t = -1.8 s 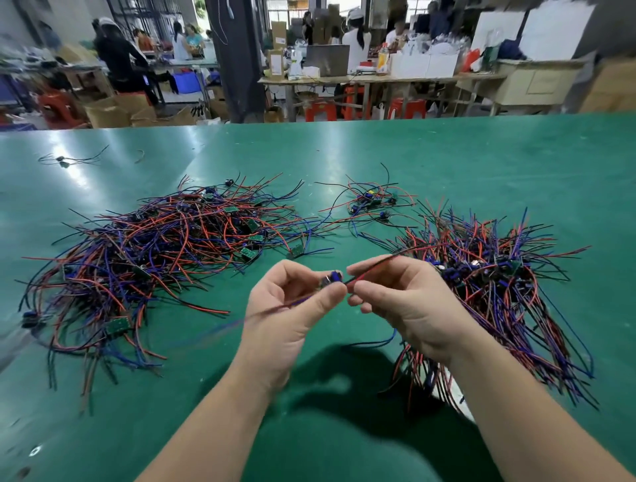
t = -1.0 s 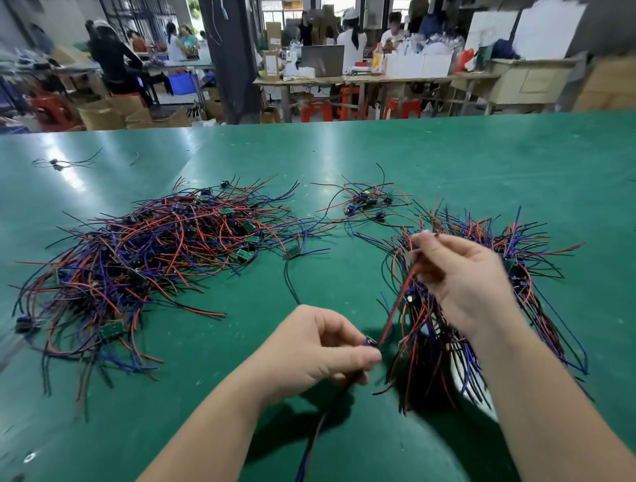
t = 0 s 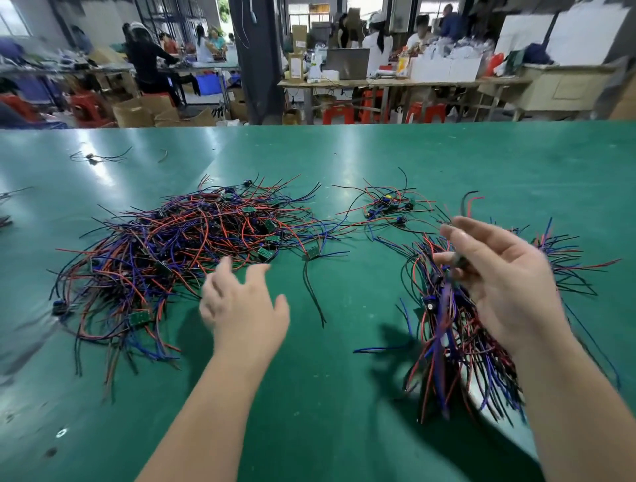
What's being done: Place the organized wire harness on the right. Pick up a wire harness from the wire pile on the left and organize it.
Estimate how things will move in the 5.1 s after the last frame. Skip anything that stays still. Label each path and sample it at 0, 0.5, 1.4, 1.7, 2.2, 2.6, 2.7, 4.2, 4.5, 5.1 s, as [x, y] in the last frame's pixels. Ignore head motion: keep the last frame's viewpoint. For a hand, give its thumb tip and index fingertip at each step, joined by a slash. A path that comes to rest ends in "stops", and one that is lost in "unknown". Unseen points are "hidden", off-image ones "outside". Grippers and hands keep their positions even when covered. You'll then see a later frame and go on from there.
wire harness with small green circuit board: [458, 262] [469, 274] [488, 293] stops
wire harness with small green circuit board: hidden [252, 270] [336, 278] [337, 292] [370, 314] [375, 324] [383, 314] [348, 289] [341, 275] [352, 280]
left hand: [278, 291]/[263, 267] [246, 279]/[270, 251] [325, 264]/[351, 267] [332, 268]/[370, 274] [350, 281]/[383, 318] [379, 314]/[377, 331] [384, 321]/[381, 328] [371, 287]/[341, 291] [350, 279]/[333, 283] [369, 290]/[345, 286]
right hand: [449, 237]/[447, 223] [446, 257]/[437, 245] [349, 319]/[340, 352] [385, 272]/[373, 313] [374, 297]/[363, 304] [379, 304]/[368, 300] [379, 301]/[377, 302] [362, 310]/[361, 293] [365, 296]/[360, 274] [374, 278]/[376, 275]

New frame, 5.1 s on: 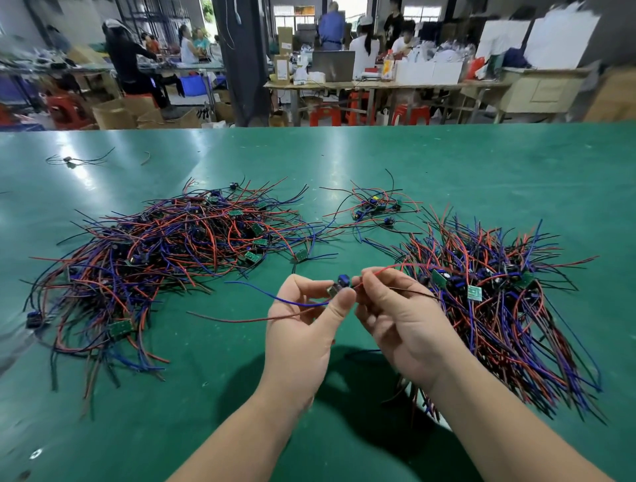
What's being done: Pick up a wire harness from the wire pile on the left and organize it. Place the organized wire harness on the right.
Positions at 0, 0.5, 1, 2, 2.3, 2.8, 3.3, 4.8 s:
wire harness with small green circuit board: [341, 284] [362, 303] [371, 327] [354, 297] [350, 300] [462, 238] hidden [489, 289]
left hand: [358, 294]/[334, 291] [383, 317]/[379, 310] [390, 348]/[369, 337] [344, 321]/[366, 306] [312, 336]/[344, 312] [214, 301]/[193, 282] [182, 269]/[178, 268] [197, 272]/[160, 253]
right hand: [363, 282]/[365, 279] [373, 284]/[368, 252] [392, 265]/[395, 269] [347, 316]/[355, 298] [345, 319]/[351, 301] [452, 247]/[462, 226] [457, 247]/[456, 226] [403, 274]/[392, 266]

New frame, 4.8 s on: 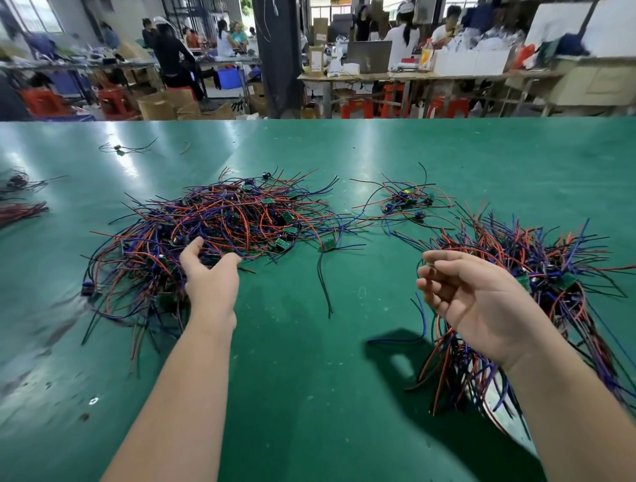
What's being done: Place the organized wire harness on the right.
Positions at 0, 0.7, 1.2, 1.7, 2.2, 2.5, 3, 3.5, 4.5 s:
wire harness with small green circuit board: [212, 258] [349, 266] [404, 267] [379, 282] [379, 309] [384, 312] [384, 311] [382, 304] [373, 288]
left hand: [233, 254]/[200, 234] [361, 271]/[366, 271] [408, 327]/[394, 345] [379, 283]/[386, 287] [390, 312]/[381, 325] [393, 305]/[395, 320] [394, 301]/[396, 319] [387, 298]/[388, 313] [369, 284]/[382, 284]
right hand: [433, 265]/[421, 256] [415, 272]/[399, 266] [404, 277]/[393, 257] [383, 289]/[367, 274] [371, 294]/[381, 309] [386, 295]/[388, 300] [394, 271]/[399, 293] [392, 288]/[392, 281] [439, 258]/[444, 251]

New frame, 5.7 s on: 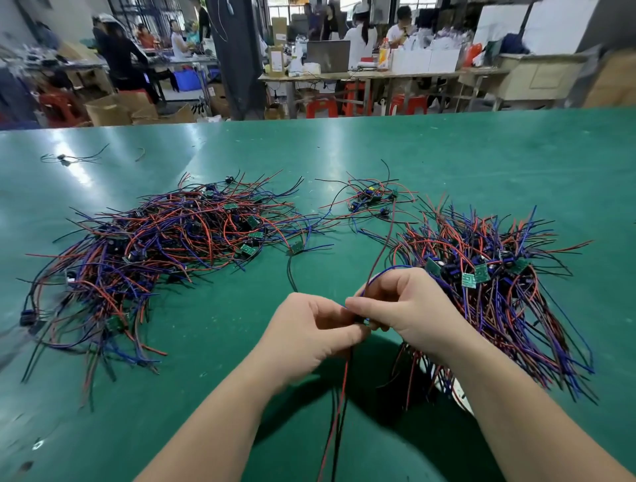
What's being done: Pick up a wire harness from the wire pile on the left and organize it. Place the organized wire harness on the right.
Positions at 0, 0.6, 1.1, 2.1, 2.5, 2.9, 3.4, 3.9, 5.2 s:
wire harness with small green circuit board: [363, 319] [370, 343] [343, 307] [440, 250] hidden hidden hidden hidden hidden
wire harness with small green circuit board: hidden hidden hidden [151, 304] [261, 262] [363, 256] [332, 248] [308, 260] [366, 306]
left hand: [369, 331]/[366, 334] [375, 353]/[377, 351] [346, 298]/[347, 304] [184, 297]/[175, 288] [265, 269]/[272, 259] [364, 351]/[373, 352] [317, 261]/[335, 252] [309, 260]/[318, 264] [375, 320]/[377, 316]
right hand: [344, 304]/[355, 311] [416, 242]/[401, 260] [355, 283]/[361, 271] [424, 252]/[424, 226] [398, 258]/[389, 248] [363, 281]/[352, 276] [349, 298]/[333, 296] [354, 301]/[340, 320] [452, 230]/[422, 240]

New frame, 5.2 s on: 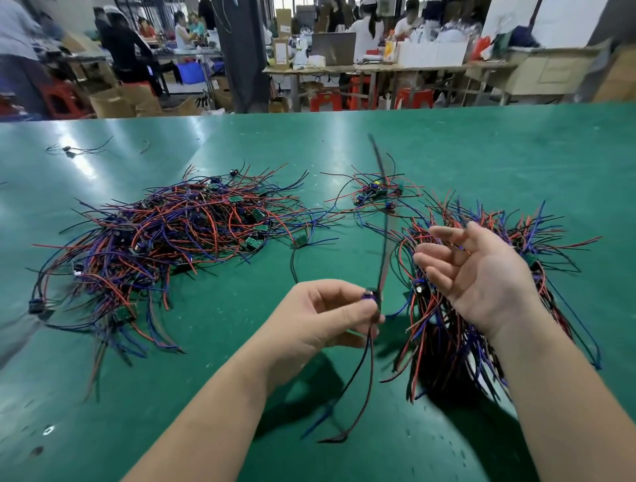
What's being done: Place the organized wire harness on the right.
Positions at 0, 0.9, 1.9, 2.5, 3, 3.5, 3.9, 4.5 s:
wire harness with small green circuit board: [373, 298] [373, 287] [372, 304] [402, 336] [393, 340] [390, 339] [363, 298] [359, 294]
left hand: [381, 312]/[383, 308] [350, 268]/[365, 289] [376, 317]/[366, 314] [405, 353]/[390, 345] [397, 358]/[382, 347] [388, 353]/[379, 346] [374, 307]/[364, 308] [329, 289]/[352, 278]
right hand: [460, 224]/[429, 233] [371, 270]/[364, 266] [371, 271]/[371, 273] [420, 238]/[420, 243] [433, 229]/[427, 232] [437, 232]/[437, 228] [450, 210]/[448, 203] [356, 295]/[347, 277]

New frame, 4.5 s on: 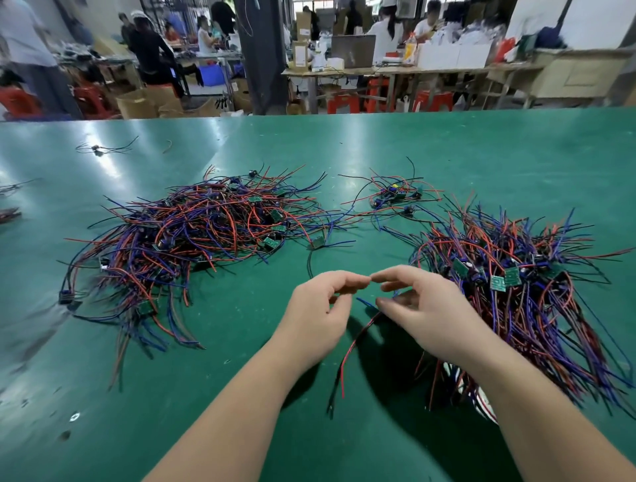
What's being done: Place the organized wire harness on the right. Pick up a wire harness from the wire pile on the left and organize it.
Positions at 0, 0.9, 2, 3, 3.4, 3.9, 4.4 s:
wire harness with small green circuit board: [378, 298] [472, 249] hidden hidden hidden hidden hidden
wire harness with small green circuit board: [317, 242] [318, 245] [360, 231] [385, 306] [381, 290] [393, 305] [406, 336]
left hand: [347, 292]/[371, 281] [312, 290]/[307, 295] [313, 253]/[318, 257] [380, 284]/[382, 306] [392, 304]/[387, 304] [395, 302]/[390, 321] [410, 334]/[410, 339]
right hand: [374, 299]/[366, 280] [460, 250]/[454, 234] [370, 308]/[351, 305] [377, 284]/[377, 292] [385, 276]/[391, 279] [397, 264]/[403, 276] [486, 219]/[488, 235]

